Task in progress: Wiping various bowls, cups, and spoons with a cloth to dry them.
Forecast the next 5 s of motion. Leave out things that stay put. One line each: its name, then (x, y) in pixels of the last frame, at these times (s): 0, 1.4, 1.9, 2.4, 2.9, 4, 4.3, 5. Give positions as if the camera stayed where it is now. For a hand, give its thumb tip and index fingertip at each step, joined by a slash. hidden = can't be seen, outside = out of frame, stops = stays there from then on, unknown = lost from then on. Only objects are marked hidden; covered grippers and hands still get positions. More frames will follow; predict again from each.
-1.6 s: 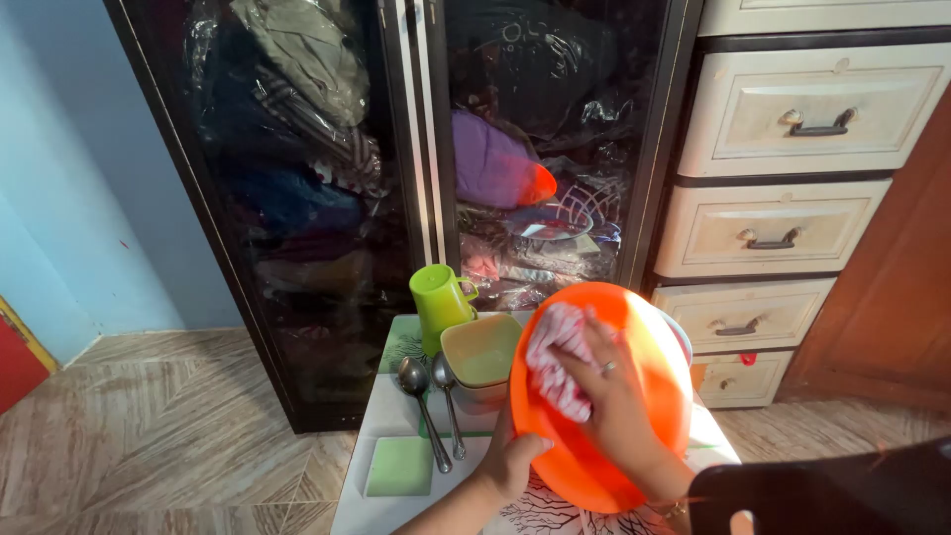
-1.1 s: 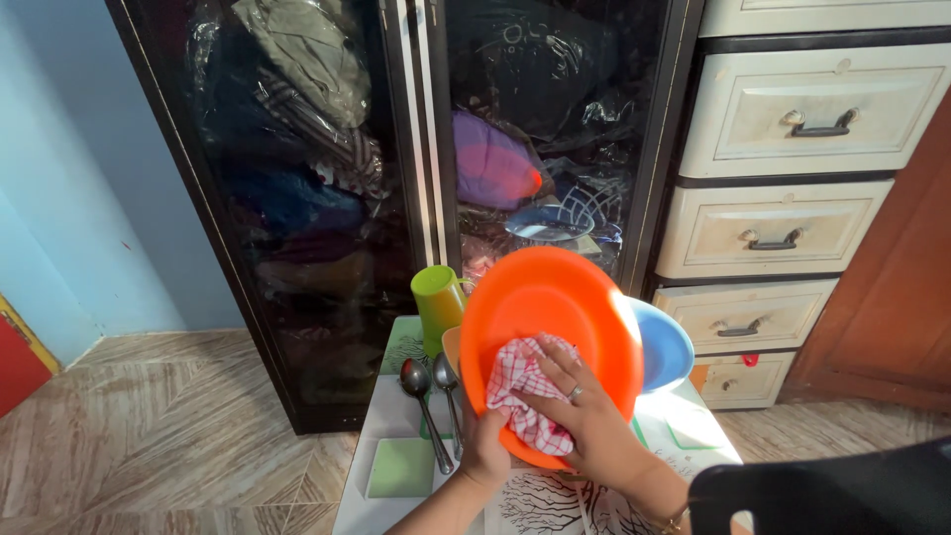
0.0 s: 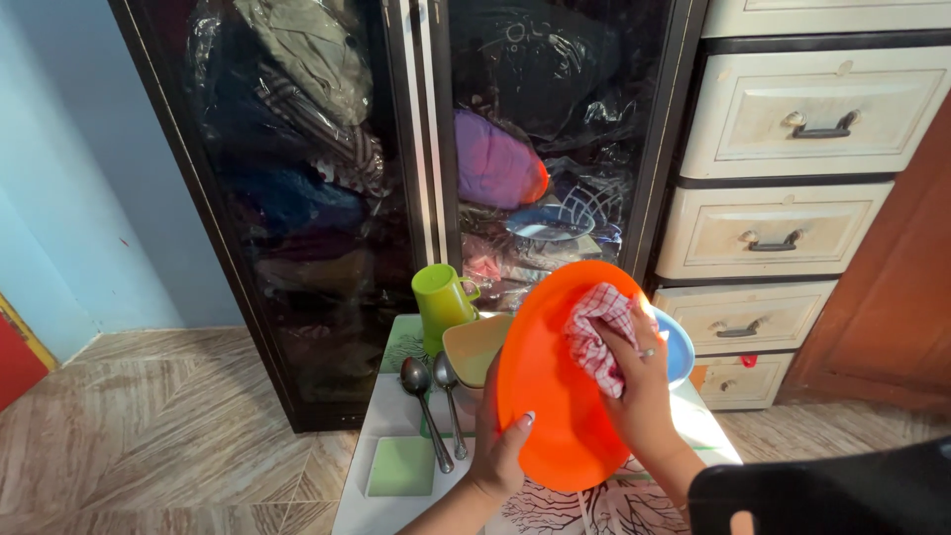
orange plastic plate: (575, 377) (609, 334) (638, 340) stops
red and white checkered cloth: (602, 334) (594, 349) (592, 348) (602, 337) (601, 383) (609, 324) (617, 349) (621, 339)
light green square bowl: (475, 352) (475, 352) (503, 346) (504, 347) (547, 366) (578, 389) (559, 385) (620, 396)
left hand: (528, 419)/(520, 342) (575, 431)/(581, 423) (528, 385)/(516, 358) (520, 382)/(512, 370) (526, 398)/(510, 386) (532, 399)/(512, 408) (491, 376)/(491, 394) (589, 454)/(546, 361)
right hand: (603, 374)/(597, 323) (612, 378)/(592, 342) (582, 381)/(591, 343) (590, 365)/(602, 336) (595, 390)/(590, 394) (600, 350)/(608, 307) (615, 374)/(593, 360) (604, 345)/(586, 345)

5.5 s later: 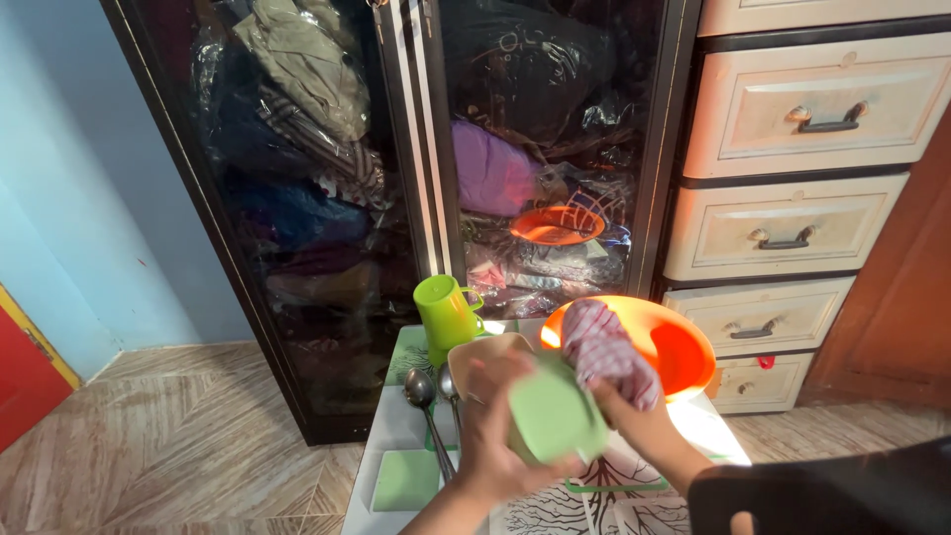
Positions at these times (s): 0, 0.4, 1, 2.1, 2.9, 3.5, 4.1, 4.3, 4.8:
red and white checkered cloth: (608, 352) (600, 358) (596, 361) (605, 356) (624, 350) (619, 345) (559, 402) (574, 381) (572, 382)
light green square bowl: (553, 407) (524, 384) (514, 380) (523, 380) (567, 415) (564, 415) (516, 367) (516, 373) (519, 376)
left hand: (578, 459)/(534, 374) (552, 418)/(490, 348) (538, 411)/(473, 348) (561, 422)/(493, 358) (587, 478)/(544, 373) (591, 475)/(550, 379) (560, 424)/(516, 358) stops
right hand: (593, 382)/(594, 362) (580, 389)/(587, 347) (578, 384)/(578, 359) (591, 378)/(592, 352) (605, 354)/(590, 353) (605, 365)/(597, 356) (556, 437)/(554, 407) (571, 422)/(567, 384) (564, 423)/(555, 379)

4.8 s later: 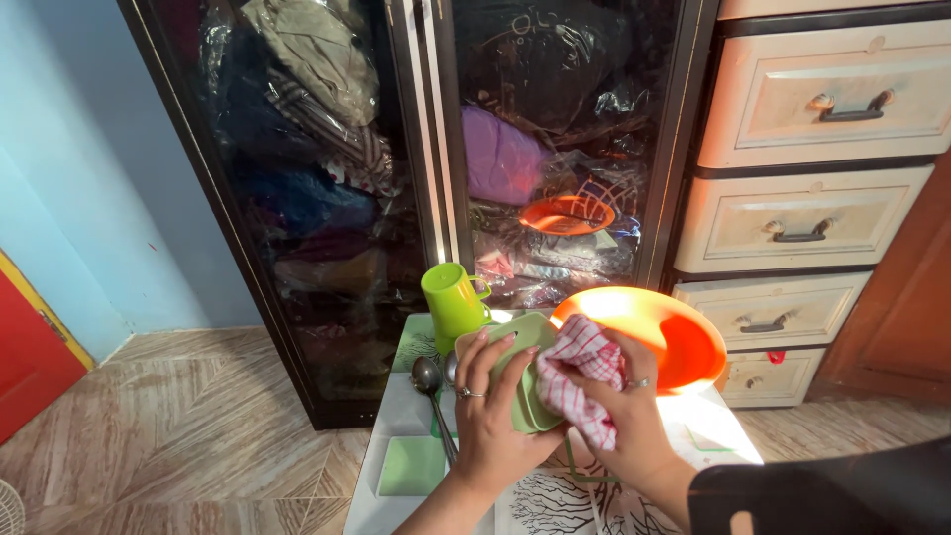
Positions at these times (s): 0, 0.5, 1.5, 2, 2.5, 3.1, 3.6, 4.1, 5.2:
red and white checkered cloth: (581, 376) (600, 362) (600, 397) (601, 416) (637, 368) (630, 377) (639, 354) (538, 413) (560, 413)
light green square bowl: (528, 369) (536, 370) (598, 415) (531, 360) (581, 387) (550, 340) (590, 307) (517, 372) (495, 348)
beige square bowl: (489, 355) (489, 355) (489, 355) (489, 355) (489, 355) (495, 361) (499, 364) (468, 316) (539, 371)
left hand: (565, 418)/(530, 350) (571, 412)/(525, 353) (592, 476)/(547, 366) (517, 382)/(484, 329) (580, 434)/(539, 355) (514, 378)/(500, 320) (506, 377)/(510, 367) (454, 369)/(440, 355) (577, 457)/(528, 399)
right hand: (572, 417)/(563, 372) (583, 393)/(576, 362) (582, 406)/(563, 391) (603, 440)/(561, 383) (622, 371)/(590, 372) (584, 402)/(593, 364) (601, 367)/(623, 340) (558, 445)/(531, 404) (569, 437)/(561, 379)

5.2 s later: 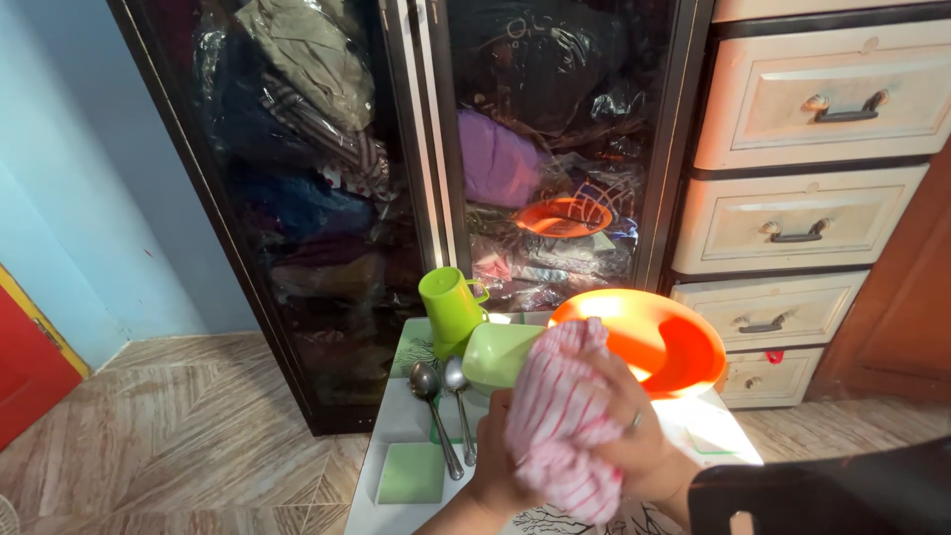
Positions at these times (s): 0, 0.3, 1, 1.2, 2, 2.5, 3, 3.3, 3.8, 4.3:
red and white checkered cloth: (563, 416) (618, 333) (566, 428) (557, 424) (625, 354) (618, 387) (620, 375) (612, 377) (623, 350) (562, 415)
beige square bowl: (545, 376) (567, 394) hidden hidden (538, 393) (528, 384) (554, 393) (545, 386) (550, 389) (509, 349)
left hand: (581, 460)/(531, 402) (586, 453)/(523, 398) (563, 432)/(520, 387) (567, 435)/(524, 394) (551, 444)/(501, 377) (503, 425)/(462, 339) (577, 451)/(518, 357) (568, 435)/(510, 349) (576, 439)/(518, 357) (567, 421)/(511, 358)
right hand: (573, 440)/(564, 381) (616, 356)/(611, 331) (577, 448)/(580, 380) (554, 452)/(554, 421) (611, 387)/(614, 373) (601, 396)/(588, 366) (607, 356)/(585, 353) (604, 373)/(584, 364) (606, 356)/(604, 354) (556, 448)/(555, 416)

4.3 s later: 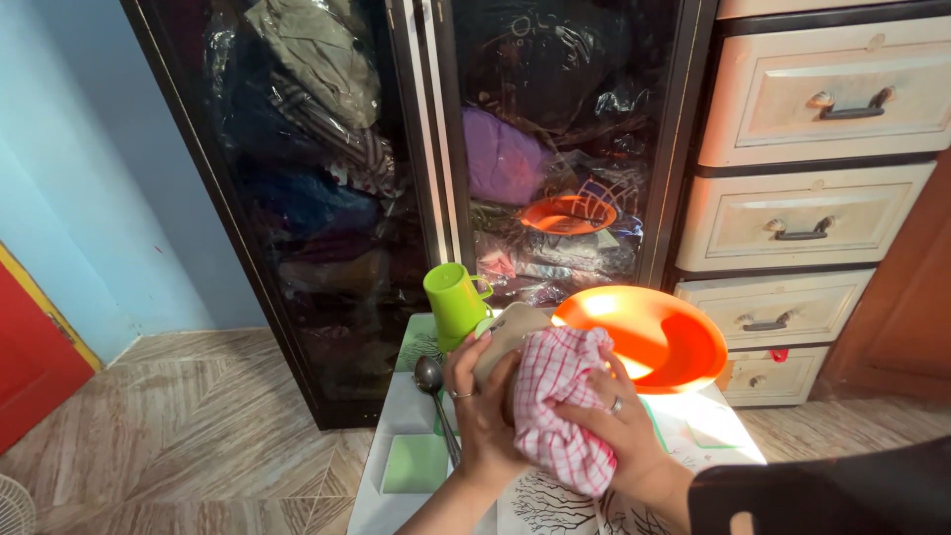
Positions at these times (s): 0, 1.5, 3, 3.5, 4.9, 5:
red and white checkered cloth: (565, 407) (623, 346) (602, 380) (593, 424) (569, 463) (568, 438)
beige square bowl: (513, 342) (583, 417) (514, 366) (525, 377) (554, 416) (550, 411)
left hand: (570, 413)/(515, 351) (589, 491)/(558, 367) (527, 394)/(468, 335) (493, 383)/(486, 340) (507, 388)/(555, 369) (501, 383)/(549, 364)
right hand: (559, 440)/(558, 409) (612, 355)/(588, 362) (585, 393)/(574, 390) (587, 405)/(557, 394) (564, 472)/(552, 432) (566, 459)/(558, 418)

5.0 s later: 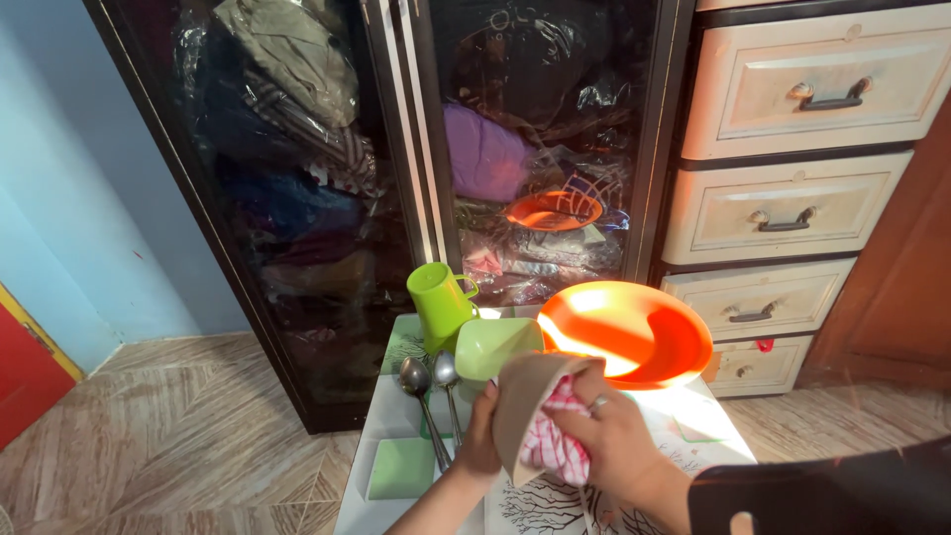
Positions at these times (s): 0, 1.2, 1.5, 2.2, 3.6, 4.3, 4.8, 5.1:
red and white checkered cloth: (557, 432) (614, 330) (623, 332) (608, 344) (593, 389) (609, 443) (615, 451) (602, 458)
beige square bowl: (538, 407) (531, 340) (487, 322) (489, 344) stops
lime green plastic mug: (437, 296) (437, 296) (437, 296) (442, 301) (524, 379) (550, 407) stops
left hand: (489, 380)/(537, 359) (531, 392)/(523, 382) (492, 360)/(474, 351) (480, 314)/(421, 271) (514, 389)/(479, 343) (535, 394)/(523, 358) (552, 422)/(520, 360) (541, 401)/(526, 360)
right hand: (556, 453)/(547, 412) (599, 353)/(651, 307) (611, 342)/(640, 316) (599, 358)/(632, 321) (588, 406)/(567, 412) (649, 365)/(582, 374) (656, 357)/(556, 378) (615, 410)/(586, 453)

